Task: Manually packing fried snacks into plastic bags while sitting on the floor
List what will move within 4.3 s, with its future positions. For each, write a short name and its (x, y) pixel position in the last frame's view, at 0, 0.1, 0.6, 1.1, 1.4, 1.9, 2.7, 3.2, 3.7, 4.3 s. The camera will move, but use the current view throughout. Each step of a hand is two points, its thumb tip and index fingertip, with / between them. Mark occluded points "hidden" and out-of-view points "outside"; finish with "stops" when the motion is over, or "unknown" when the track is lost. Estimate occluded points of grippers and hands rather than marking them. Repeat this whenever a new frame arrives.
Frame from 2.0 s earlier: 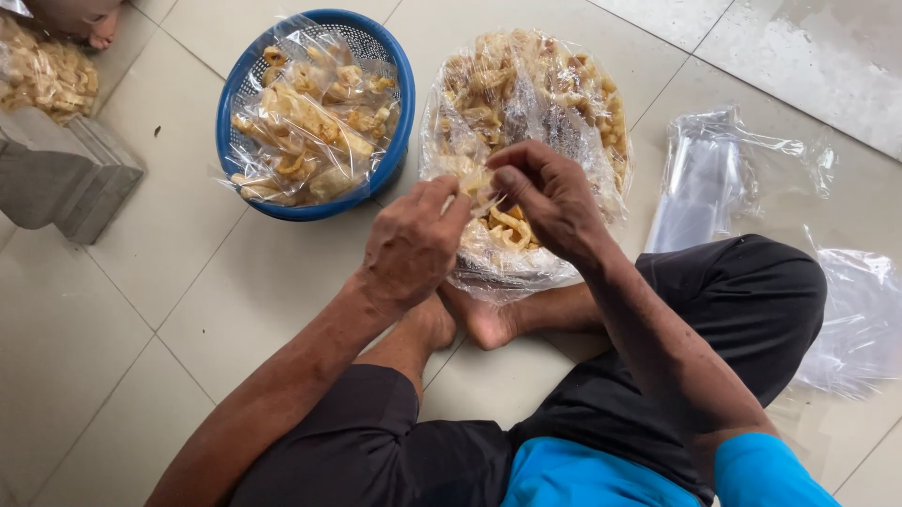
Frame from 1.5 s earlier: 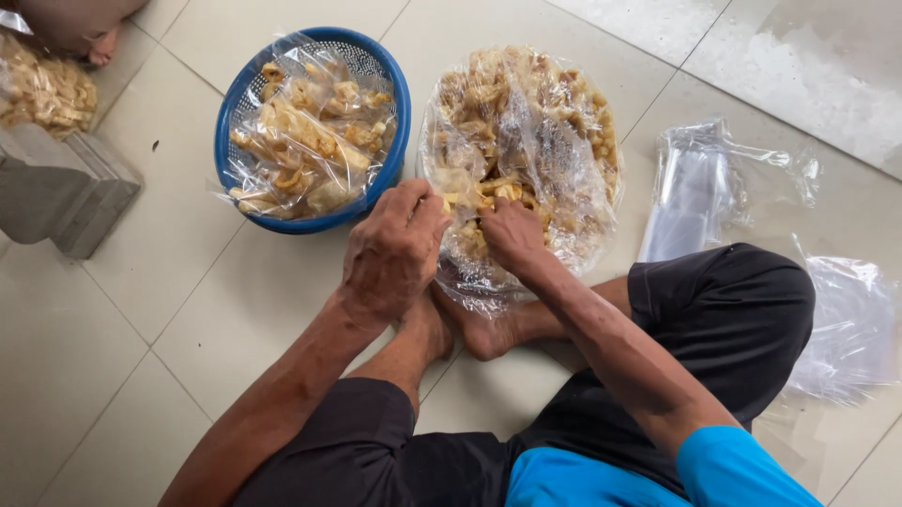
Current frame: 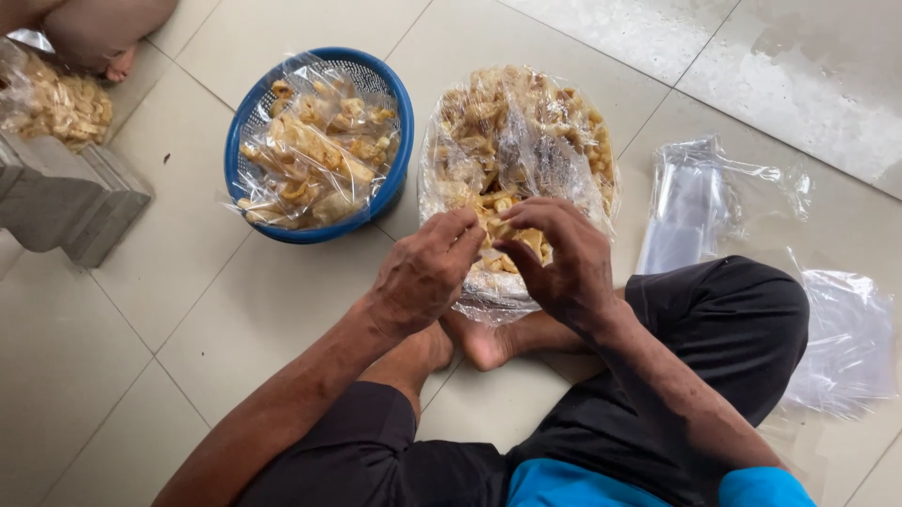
small clear plastic bag of fried snacks: (486, 234) (490, 241) (488, 252) (487, 280) (481, 274) (470, 248) (228, 54) (274, 98) (290, 105) (295, 102)
left hand: (483, 246)/(481, 235) (482, 243)/(484, 237) (483, 246)/(486, 251) (490, 263)/(501, 234) (469, 246)/(480, 246) (453, 239)/(475, 217) (197, 64)/(210, 62) (265, 121)/(274, 125) (291, 132)/(309, 132) (427, 191)/(443, 175)
right hand: (490, 236)/(512, 222) (485, 240)/(503, 228) (484, 256)/(496, 233) (495, 244)/(495, 256) (479, 260)/(489, 206) (478, 269)/(467, 242) (563, 245)/(559, 225) (562, 254)/(557, 239) (568, 254)/(564, 240) (681, 225)/(687, 211)

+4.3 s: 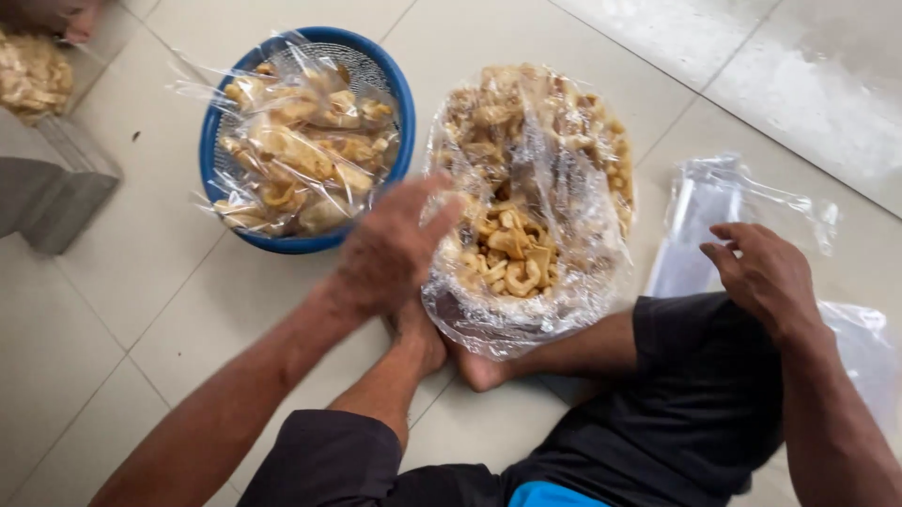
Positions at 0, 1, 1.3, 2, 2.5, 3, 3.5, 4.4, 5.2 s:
small clear plastic bag: hidden hidden hidden hidden (804, 219) (732, 294) (590, 348) (569, 299) (573, 280)
left hand: (436, 218)/(456, 200) (479, 368)/(486, 339) (483, 368)/(484, 354) (493, 401)/(492, 376) (494, 397)/(490, 375) (557, 339)/(568, 307) (554, 308)/(572, 288) (590, 315)/(559, 307) (538, 303)/(574, 299)
right hand: (711, 252)/(717, 235) (734, 240)/(749, 227) (716, 243)/(744, 224) (765, 233)/(775, 210) (811, 219)/(816, 217) (763, 256)/(764, 252) (645, 295)/(630, 282) (583, 299)/(592, 306) (581, 282)/(592, 293)

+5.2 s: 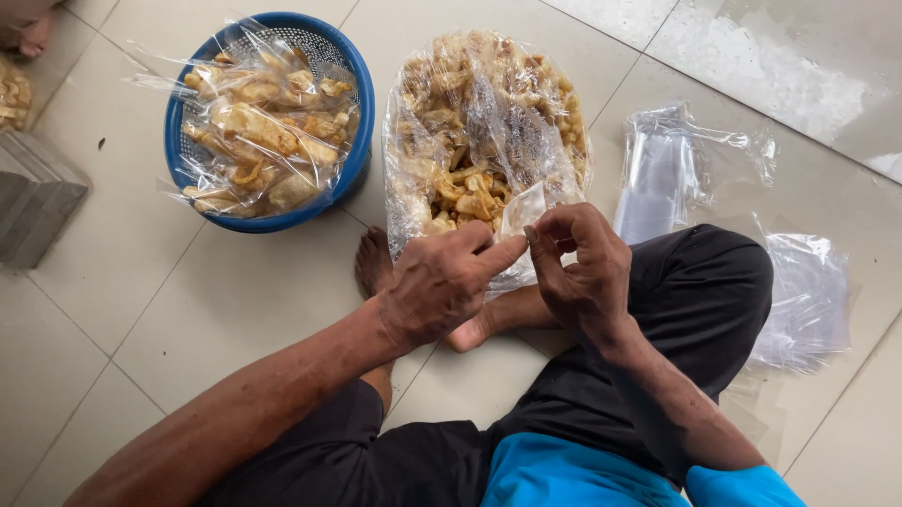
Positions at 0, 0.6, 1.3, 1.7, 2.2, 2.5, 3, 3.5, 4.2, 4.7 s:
small clear plastic bag: (521, 223) (512, 264) (521, 296) (518, 330) (517, 357) (515, 315) (513, 312) (503, 294) (491, 276) (489, 285)
left hand: (491, 246)/(524, 239) (491, 284)/(503, 268) (507, 325)/(512, 306) (497, 329)/(506, 325) (489, 328)/(524, 310) (524, 324)/(515, 286) (485, 324)/(511, 312) (461, 286)/(474, 277) (452, 257)/(459, 251) (474, 283)/(467, 280)
right hand: (530, 225)/(540, 233) (533, 260)/(516, 245) (558, 309)/(536, 290) (568, 353)/(532, 343) (553, 356)/(550, 347) (533, 341)/(531, 328) (523, 326)/(521, 335) (537, 304)/(511, 310) (526, 310)/(500, 298) (491, 314)/(479, 305)

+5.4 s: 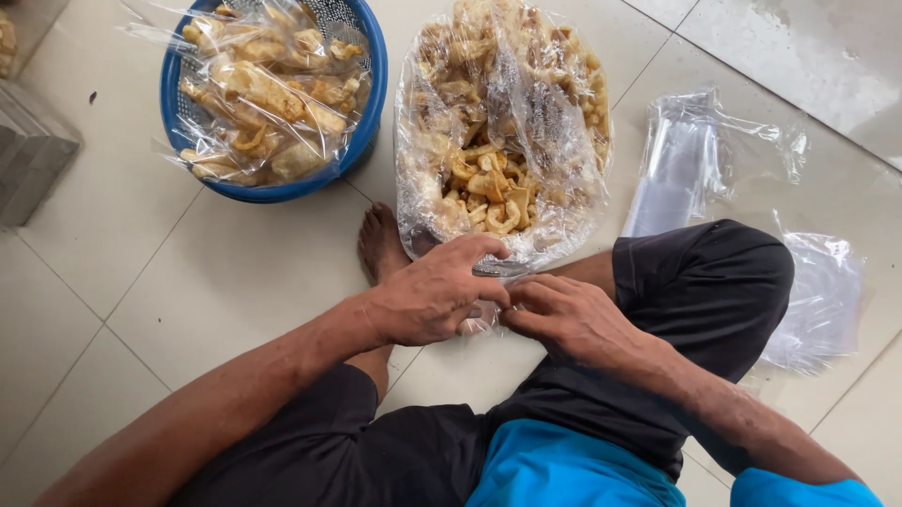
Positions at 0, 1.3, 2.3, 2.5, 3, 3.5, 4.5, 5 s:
small clear plastic bag: (489, 303) (457, 231) (478, 224) (484, 225) (505, 237) (503, 232) (481, 216) (487, 220)
pale fried snack piece: hidden hidden (511, 250) (509, 240) (514, 241) (512, 241) (481, 221) (484, 222)
curled golden fried snack piece: hidden hidden hidden hidden hidden hidden (541, 200) (533, 248)
left hand: (485, 308)/(501, 312) (468, 257)/(462, 262) (461, 230)/(465, 248) (467, 237)/(466, 254) (488, 237)/(488, 252) (482, 234)/(489, 250) (485, 231)/(489, 252) (472, 232)/(496, 247)
right hand: (516, 317)/(504, 316) (517, 219)/(509, 208) (533, 252)/(510, 234) (535, 250)/(517, 224) (518, 254)/(530, 234) (534, 237)/(532, 236) (538, 226)/(542, 189) (550, 267)/(540, 259)

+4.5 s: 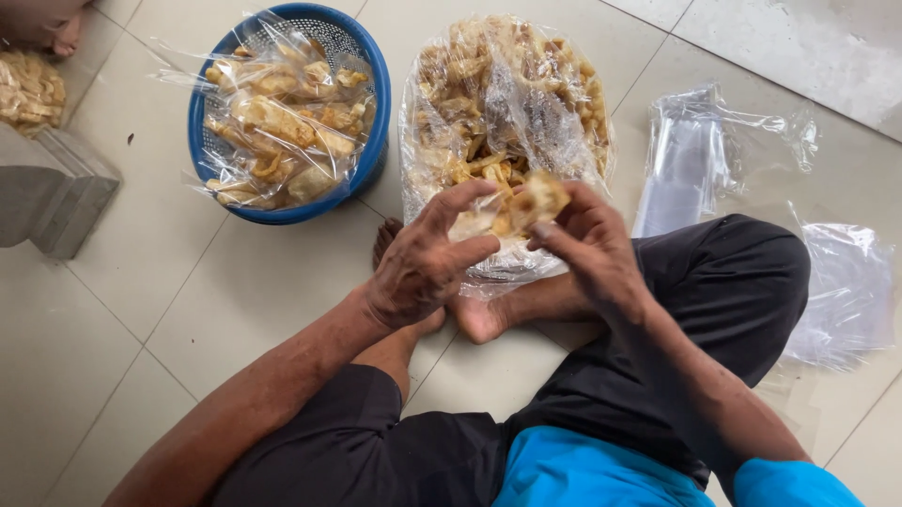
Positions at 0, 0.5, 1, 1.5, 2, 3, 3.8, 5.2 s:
small clear plastic bag: (476, 218) (483, 222) (492, 227) (498, 221) (507, 216) (498, 222) hidden hidden
small clear plastic bag: hidden hidden hidden hidden hidden hidden (686, 219) (570, 232)
curled golden fried snack piece: (536, 201) (527, 246) (516, 251) (512, 233) (516, 220) (503, 215) hidden hidden
left hand: (480, 232)/(485, 252) (469, 234)/(493, 247) (474, 235)/(490, 233) (493, 230)/(490, 220) (491, 227)/(487, 233) (480, 213)/(487, 201) (487, 260)/(493, 236) (536, 265)/(537, 252)
right hand: (534, 226)/(536, 190) (543, 264)/(535, 257) (527, 268)/(510, 238) (513, 251)/(524, 216) (505, 246)/(548, 187) (506, 234)/(525, 214) (686, 211)/(710, 184) (624, 175)/(632, 182)

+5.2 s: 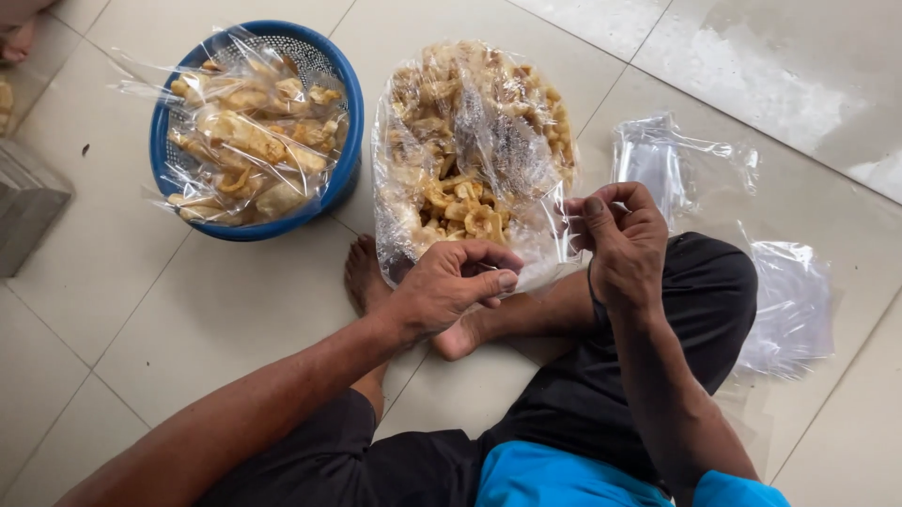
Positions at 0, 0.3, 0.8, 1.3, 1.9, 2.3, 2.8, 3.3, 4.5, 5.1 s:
small clear plastic bag: (543, 246) (518, 228) (484, 250) (486, 256) (492, 260) (498, 262) (494, 263) (437, 212) (445, 239) (475, 233)
round golden fried snack piece: (483, 225) (483, 225) (483, 225) (483, 225) (483, 225) (483, 225) (483, 225) (483, 225) (460, 236) (488, 239)
left hand: (511, 277)/(513, 265) (487, 251)/(491, 252) (489, 252)/(484, 255) (490, 245)/(486, 256) (497, 271)/(497, 245) (486, 265)/(491, 234) (484, 246)/(482, 244) (411, 196)/(420, 217) (449, 238)/(461, 211) (462, 242)/(479, 217)
right hand: (592, 194)/(599, 201) (562, 209)/(602, 177) (497, 258)/(494, 251) (496, 261)/(498, 257) (506, 258)/(514, 251) (510, 255)/(520, 250) (509, 256)/(518, 252) (504, 188)/(501, 179) (476, 256)/(472, 212) (501, 263)/(498, 221)

